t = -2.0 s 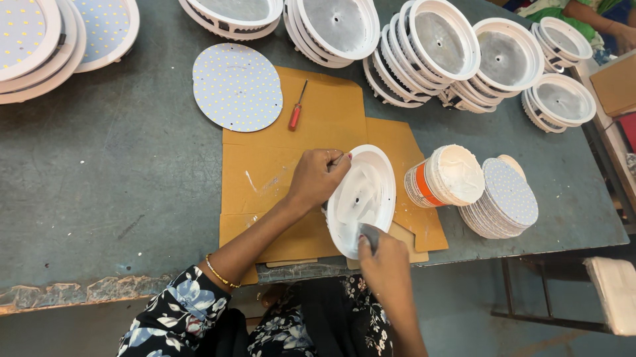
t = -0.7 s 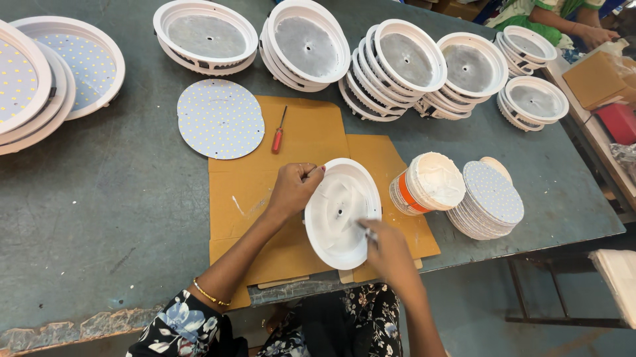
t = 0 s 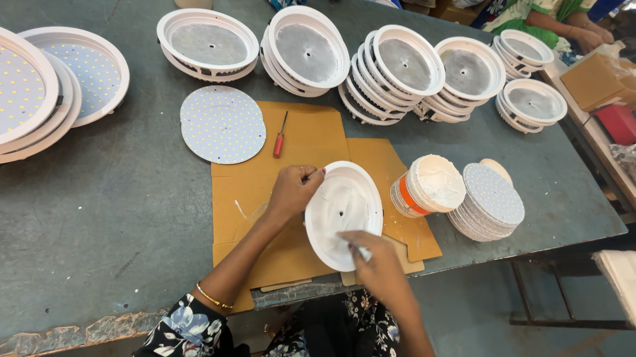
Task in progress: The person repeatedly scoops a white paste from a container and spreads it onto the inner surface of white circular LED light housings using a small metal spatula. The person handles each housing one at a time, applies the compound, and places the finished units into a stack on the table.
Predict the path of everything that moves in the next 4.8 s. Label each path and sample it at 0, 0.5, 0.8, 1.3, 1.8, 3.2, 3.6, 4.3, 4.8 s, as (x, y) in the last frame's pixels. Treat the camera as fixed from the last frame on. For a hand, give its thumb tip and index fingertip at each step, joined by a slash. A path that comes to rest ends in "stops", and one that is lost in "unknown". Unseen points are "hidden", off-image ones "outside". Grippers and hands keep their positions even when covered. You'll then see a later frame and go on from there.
small metal spatula: (359, 250) (392, 217) (400, 216) (412, 208) (407, 203) (453, 169) (444, 166) (427, 193) (367, 242)
white round light housing: (343, 214) (417, 311) stops
round LED board: (224, 125) (222, 124) (234, 144) (244, 138) (356, 254) (346, 236) (347, 236) (377, 234) (371, 235)
left hand: (321, 171)/(303, 188) (261, 156)/(219, 126) (266, 164)/(238, 150) (221, 127)/(221, 122) (308, 226)/(326, 217) (291, 223)/(331, 205) (293, 222)/(332, 204) (332, 221)/(367, 202) (328, 222)/(363, 212)
right hand: (355, 246)/(344, 229) (386, 223)/(383, 209) (393, 222)/(390, 209) (412, 213)/(412, 201) (427, 207)/(415, 194) (441, 176)/(449, 153) (433, 170)/(450, 157) (431, 195)/(443, 197) (362, 256)/(368, 237)

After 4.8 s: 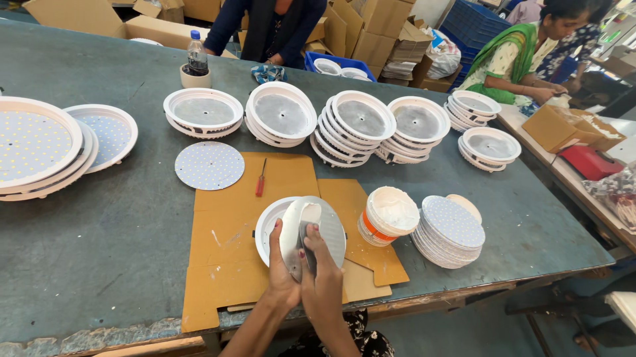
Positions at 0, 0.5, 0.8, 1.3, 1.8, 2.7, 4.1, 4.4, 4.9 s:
small metal spatula: (308, 241) (348, 217) (336, 230) (314, 277) (335, 261) (328, 276) (303, 271) (336, 262) (308, 275)
round LED board: (312, 236) (314, 247) (312, 251) (313, 252) (308, 256) (318, 238) (302, 238) stops
left hand: (276, 225)/(310, 221) (290, 231)/(315, 228) (296, 235)/(315, 236) (290, 225)/(323, 229) (279, 222)/(312, 227) (316, 256)/(317, 217) (273, 227)/(303, 224) (267, 219)/(303, 214) (272, 238)/(294, 228)
right hand: (304, 253)/(309, 237) (346, 219)/(344, 210) (328, 235)/(325, 216) (328, 282)/(312, 264) (342, 264)/(328, 248) (320, 270)/(319, 268) (310, 272)/(293, 253) (338, 265)/(324, 251) (312, 282)/(309, 259)

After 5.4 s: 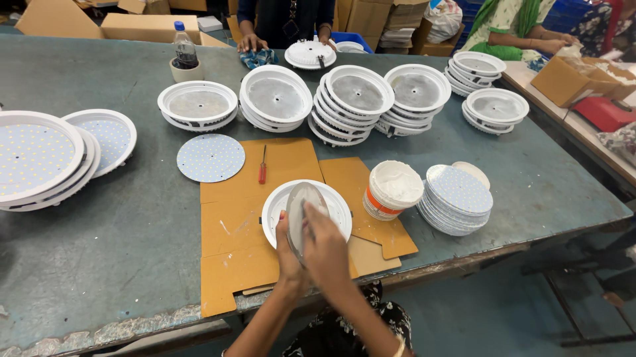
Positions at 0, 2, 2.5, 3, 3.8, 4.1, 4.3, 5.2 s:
small metal spatula: (306, 220) hidden hidden hidden (374, 229) (375, 229) (386, 220) (413, 174)
white round light housing: (335, 210) (42, 269) (29, 263) (61, 248) stops
round LED board: (305, 218) (54, 262) (41, 257) (62, 249) stops
white round light housing: (198, 102) (198, 102) (198, 102) (198, 102) (196, 97) (213, 111) (270, 178) (311, 238)
left hand: (280, 218)/(306, 207) (23, 300)/outside (76, 268)/(18, 276) (137, 225)/(90, 218) (203, 99)/(185, 99) (209, 120)/(188, 109) (254, 201)/(240, 184) (267, 242)/(256, 233)

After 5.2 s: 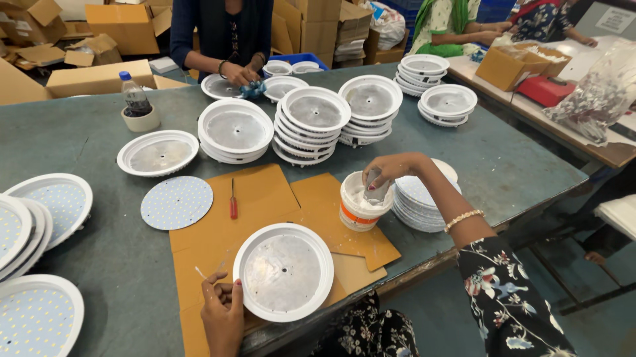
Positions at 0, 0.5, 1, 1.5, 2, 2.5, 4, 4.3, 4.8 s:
small metal spatula: (376, 187) (368, 186) (376, 179) (317, 231) (293, 259) (321, 243) (331, 264) (337, 286) (331, 298)
white round light housing: (283, 271) (281, 267) (280, 268) (274, 271) (266, 266) (269, 275) (285, 272) (291, 274) (294, 266)
left hand: (239, 282)/(226, 275) (238, 278)/(230, 274) (236, 266)/(233, 268) (243, 256)/(233, 277) (240, 256)/(232, 277) (258, 253)/(258, 273) (281, 240)/(281, 255) (294, 249)/(286, 232) (303, 268)/(294, 248)
right hand: (373, 191)/(366, 189) (366, 191)/(359, 175) (365, 180)/(370, 175) (319, 240)/(308, 226) (311, 281)/(294, 264) (320, 242)/(322, 241) (344, 273)/(325, 257) (340, 292)/(329, 274) (322, 297)/(326, 299)

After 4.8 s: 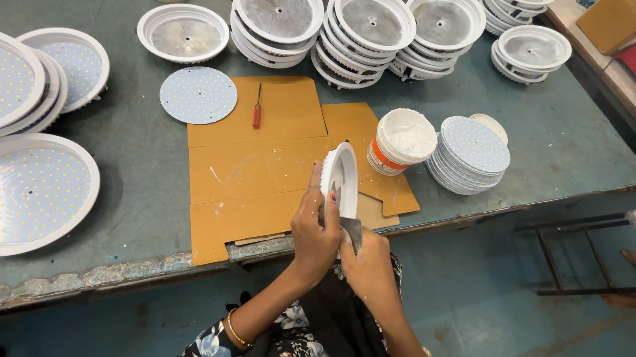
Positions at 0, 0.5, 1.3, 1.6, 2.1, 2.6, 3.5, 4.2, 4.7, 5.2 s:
small metal spatula: (350, 231) (352, 216) (350, 209) (353, 178) (325, 229) (327, 218) (357, 200) (329, 198) (342, 224) (343, 226)
white round light housing: (340, 193) (329, 202) (329, 204) (330, 206) (331, 202) (330, 200) (330, 198) (330, 199) (321, 195) (324, 201)
left hand: (331, 196)/(324, 174) (311, 193)/(303, 166) (307, 199)/(298, 171) (310, 204)/(301, 175) (302, 185)/(303, 164) (302, 182)/(302, 165) (305, 187)/(302, 165) (301, 188)/(301, 167) (288, 173)/(288, 193) (290, 178)/(291, 196)
right hand: (342, 229)/(343, 231) (355, 220)/(344, 203) (352, 210)/(350, 198) (347, 179)/(350, 179) (334, 227)/(318, 209) (332, 224)/(323, 209) (356, 207)/(350, 195) (327, 208)/(319, 192) (361, 229)/(336, 216) (346, 225)/(339, 213)

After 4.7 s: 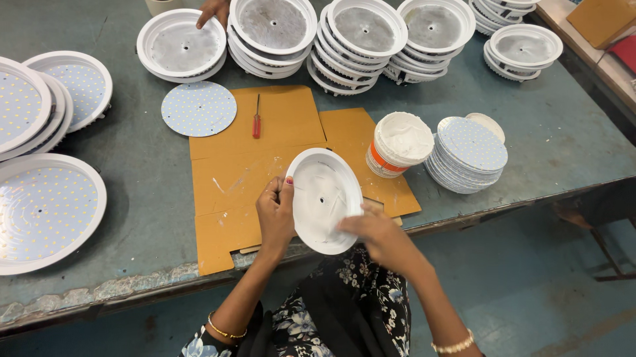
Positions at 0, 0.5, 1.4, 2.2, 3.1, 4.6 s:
small metal spatula: (345, 228) (346, 230) (370, 200) (406, 126) (406, 123) (321, 203)
white round light housing: (323, 200) (358, 208) (323, 208) (350, 219) stops
round LED board: (199, 108) (199, 108) (199, 108) (201, 106) (211, 111) (315, 194)
left hand: (289, 179)/(290, 199) (291, 184)/(293, 202) (274, 175)/(269, 187) (242, 112)/(198, 79) (234, 95)/(196, 84) (277, 173)/(316, 169)
right hand: (364, 232)/(338, 220) (348, 229)/(342, 217) (369, 204)/(362, 191) (405, 138)/(410, 114) (404, 132)/(410, 110) (326, 208)/(322, 184)

